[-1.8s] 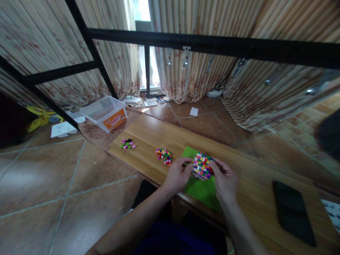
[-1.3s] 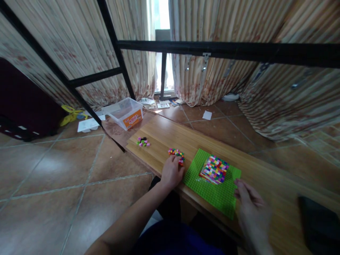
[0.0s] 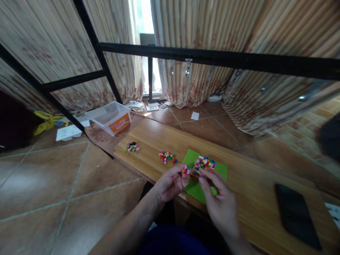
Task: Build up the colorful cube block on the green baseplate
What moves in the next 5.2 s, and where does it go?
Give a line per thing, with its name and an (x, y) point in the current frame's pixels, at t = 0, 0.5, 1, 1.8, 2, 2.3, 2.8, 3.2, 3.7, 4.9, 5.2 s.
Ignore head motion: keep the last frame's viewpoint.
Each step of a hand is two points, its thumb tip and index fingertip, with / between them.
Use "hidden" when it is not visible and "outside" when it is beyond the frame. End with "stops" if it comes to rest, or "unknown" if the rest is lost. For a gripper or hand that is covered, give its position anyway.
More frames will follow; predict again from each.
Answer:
handful of small colorful bricks: (185, 171) (198, 186) hidden hidden hidden hidden hidden hidden hidden (189, 190) (191, 186)
small pink brick: hidden hidden hidden hidden hidden hidden hidden hidden hidden (217, 179) (212, 175)
left hand: (187, 167)/(188, 169) (204, 180)/(205, 185) (199, 175)/(199, 180) (191, 171)/(191, 175) (191, 171)/(191, 175) (190, 171)/(190, 175) (190, 172)/(190, 176) (190, 174)/(190, 178) (196, 180)/(196, 186) (198, 180)/(200, 183) (202, 173)/(203, 180)
right hand: (201, 180)/(198, 172) (208, 188)/(203, 181) (223, 173)/(220, 169) (217, 167)/(213, 166) (217, 167)/(213, 167) (219, 168)/(216, 166) (217, 163)/(215, 161) (216, 163)/(213, 162) (219, 163)/(215, 161) (218, 182)/(216, 178) (212, 178)/(212, 170)

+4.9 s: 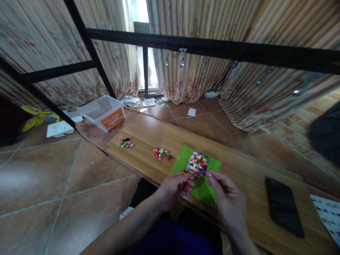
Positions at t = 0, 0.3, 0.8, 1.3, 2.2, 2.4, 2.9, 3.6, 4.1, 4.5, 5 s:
handful of small colorful bricks: (182, 186) (183, 182) hidden hidden hidden hidden hidden (174, 181) (180, 189) (180, 191) (178, 191)
small pink brick: (210, 175) (204, 171) (195, 170) (195, 160) (192, 159) (192, 160) (192, 159) hidden hidden hidden hidden
left hand: (191, 176)/(193, 179) (194, 169)/(196, 176) (198, 166)/(194, 175) (190, 158)/(193, 163) (191, 163)/(197, 157) (192, 164)/(197, 158) (193, 164)/(197, 158) (173, 163)/(181, 170) (176, 166)/(190, 175) (179, 172)/(189, 177) (190, 176)/(189, 183)
right hand: (210, 178)/(209, 174) (205, 174)/(205, 166) (197, 175)/(193, 169) (197, 163)/(195, 159) (196, 161)/(195, 158) (195, 162)/(194, 157) (194, 164)/(193, 157) (189, 179)/(184, 173) (186, 186)/(180, 181) (184, 187)/(182, 185) (191, 183)/(188, 178)

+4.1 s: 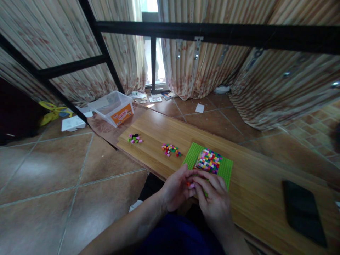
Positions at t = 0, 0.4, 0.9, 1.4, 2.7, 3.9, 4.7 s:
small red brick: hidden hidden (200, 177) (206, 159) (202, 158) (202, 157) hidden
left hand: (186, 163)/(201, 172) (189, 169)/(200, 175) (202, 174)/(200, 180) (201, 158)/(204, 159) (202, 163)/(208, 157) (200, 163)/(203, 158) (184, 159)/(201, 165)
right hand: (197, 184)/(191, 178) (195, 184)/(192, 182) (202, 181)/(199, 175) (208, 161)/(207, 158) (205, 161)/(203, 158) (205, 161)/(202, 156) (192, 183)/(192, 176)

